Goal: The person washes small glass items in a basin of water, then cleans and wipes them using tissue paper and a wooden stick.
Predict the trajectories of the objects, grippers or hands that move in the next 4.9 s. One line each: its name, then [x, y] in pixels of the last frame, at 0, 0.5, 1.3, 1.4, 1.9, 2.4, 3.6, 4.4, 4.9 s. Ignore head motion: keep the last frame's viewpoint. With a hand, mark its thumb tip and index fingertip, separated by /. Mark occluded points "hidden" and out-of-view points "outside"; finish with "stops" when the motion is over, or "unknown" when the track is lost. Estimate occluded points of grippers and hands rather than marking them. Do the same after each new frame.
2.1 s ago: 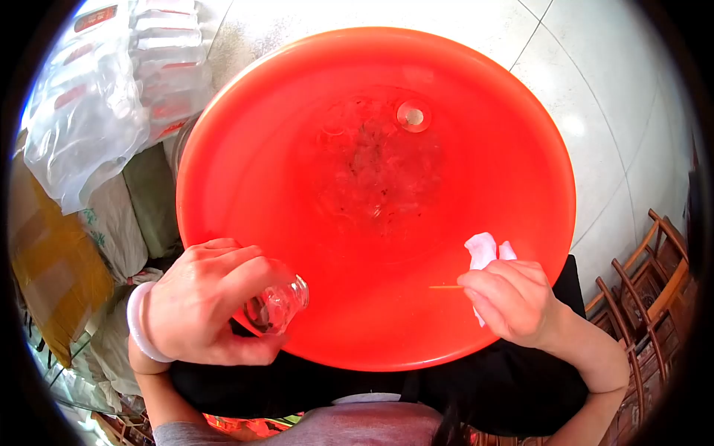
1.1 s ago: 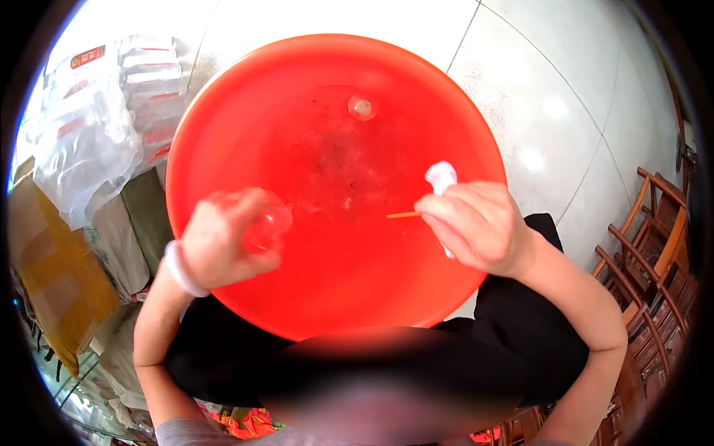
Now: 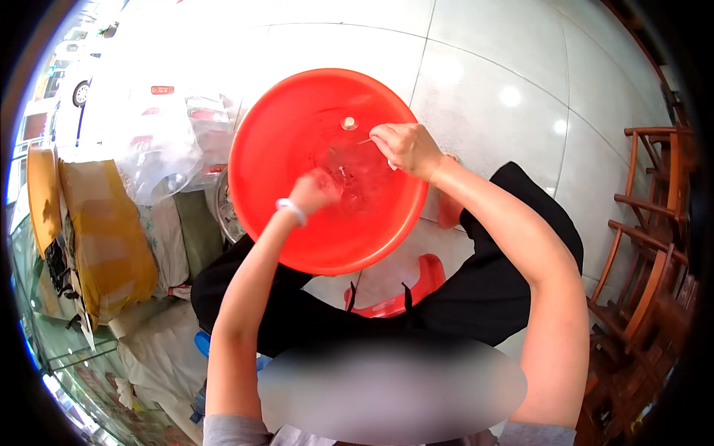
small clear glass stopper: [334, 182] [328, 184] [320, 186] [320, 158] [311, 165] [299, 191] hidden hidden hidden
gold-topped bottle cap: [349, 123] [349, 123] [349, 123] [349, 123] [349, 123] [349, 123] [349, 123] [349, 123] [348, 138]
left hand: [330, 200]/[326, 185] [331, 192]/[327, 187] [323, 180]/[320, 178] [316, 152]/[321, 155] [298, 154]/[318, 164] [298, 200]/[297, 193] [226, 194]/[220, 186] [354, 163]/[356, 163] [394, 180]/[394, 170]

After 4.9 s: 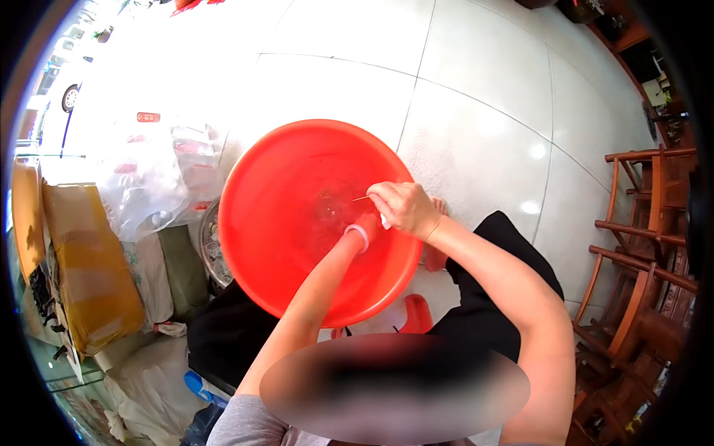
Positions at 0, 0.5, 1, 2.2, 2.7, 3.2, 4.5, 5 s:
thin wooden stick: [361, 198] [362, 195] [296, 240] [330, 177] [317, 196] [317, 208] [312, 227] [315, 224]
crumpled white tissue: [386, 221] [387, 218] [377, 222] [356, 216] [353, 250] [351, 241] [350, 253] [352, 251]
gold-topped bottle cap: [342, 191] [342, 217] [338, 218] [328, 245] [326, 242] [304, 258] [314, 267] [315, 266]
left hand: [383, 226]/[383, 216] [339, 214]/[350, 208] [344, 259]/[349, 227] [323, 256]/[335, 222] [320, 246]/[333, 217] [290, 242]/[328, 227] [314, 257]/[333, 236] [334, 274]/[331, 247]
right hand: [374, 201]/[376, 196] [376, 200]/[376, 194] [316, 229]/[321, 227] [351, 180]/[345, 181] [343, 195]/[333, 200] [342, 209]/[335, 208] [339, 224]/[335, 221] [342, 223]/[341, 218]

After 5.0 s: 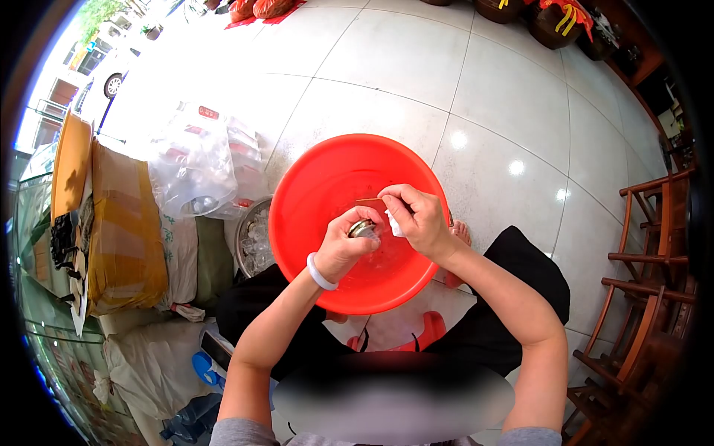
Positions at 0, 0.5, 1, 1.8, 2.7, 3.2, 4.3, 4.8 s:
thin wooden stick: [368, 200] [368, 200] [368, 202] [371, 203] [373, 203] [381, 200] [398, 216] [400, 215]
crumpled white tissue: [394, 224] [394, 225] [394, 226] [395, 227] [400, 229] [407, 226] [418, 236] [417, 236]
gold-topped bottle cap: [364, 232] [367, 235] [372, 228] [357, 221] [361, 223] [357, 214] hidden hidden
left hand: [376, 246]/[377, 223] [383, 250]/[381, 225] [373, 239]/[376, 216] [350, 208]/[373, 222] [364, 215]/[371, 217] [344, 195]/[365, 206] [360, 215]/[359, 202] [358, 197]/[355, 189]
right hand: [389, 200]/[388, 198] [388, 201]/[387, 200] [389, 203]/[387, 202] [389, 204]/[388, 201] [391, 205]/[391, 202] [399, 202]/[399, 200] [409, 218]/[411, 216] [409, 217]/[411, 215]

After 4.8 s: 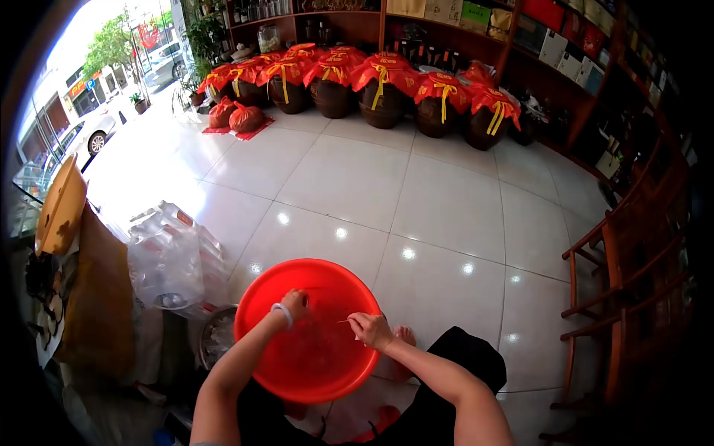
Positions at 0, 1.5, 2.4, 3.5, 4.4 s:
left hand: [309, 309]/[307, 303] [239, 305]/[234, 293] [227, 347]/[225, 341] [328, 326]/[326, 312] [348, 358]/[352, 349]

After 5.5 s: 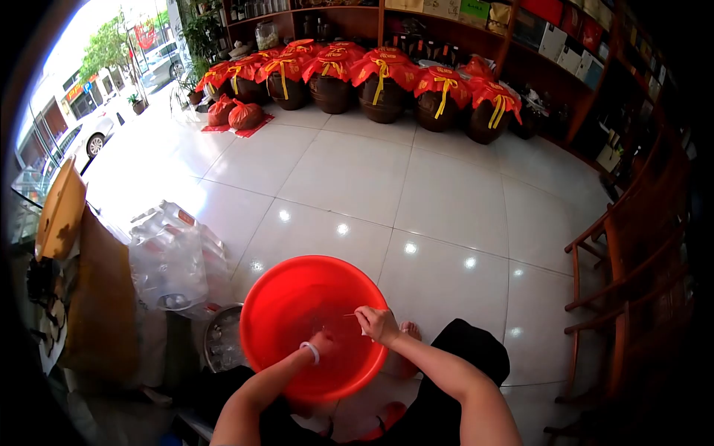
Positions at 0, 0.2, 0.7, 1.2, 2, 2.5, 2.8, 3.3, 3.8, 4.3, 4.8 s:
thin wooden stick: [349, 314] [349, 314] [334, 316] [318, 324] stops
crumpled white tissue: [365, 331] [364, 331] [350, 333] [340, 341] [347, 346] stops
small clear glass stopper: hidden [318, 332] [306, 331] [300, 328] [307, 328] stops
left hand: [335, 347]/[335, 343] [317, 326]/[322, 330] [298, 318]/[310, 325] [295, 313]/[307, 319] [296, 315]/[306, 317] [301, 317]/[307, 318] stops
right hand: [358, 313]/[359, 313] [358, 313]/[359, 313] [346, 318]/[346, 317] [330, 324]/[330, 322] [336, 329]/[336, 327] [337, 330]/[340, 332] [334, 331]/[331, 331] stops

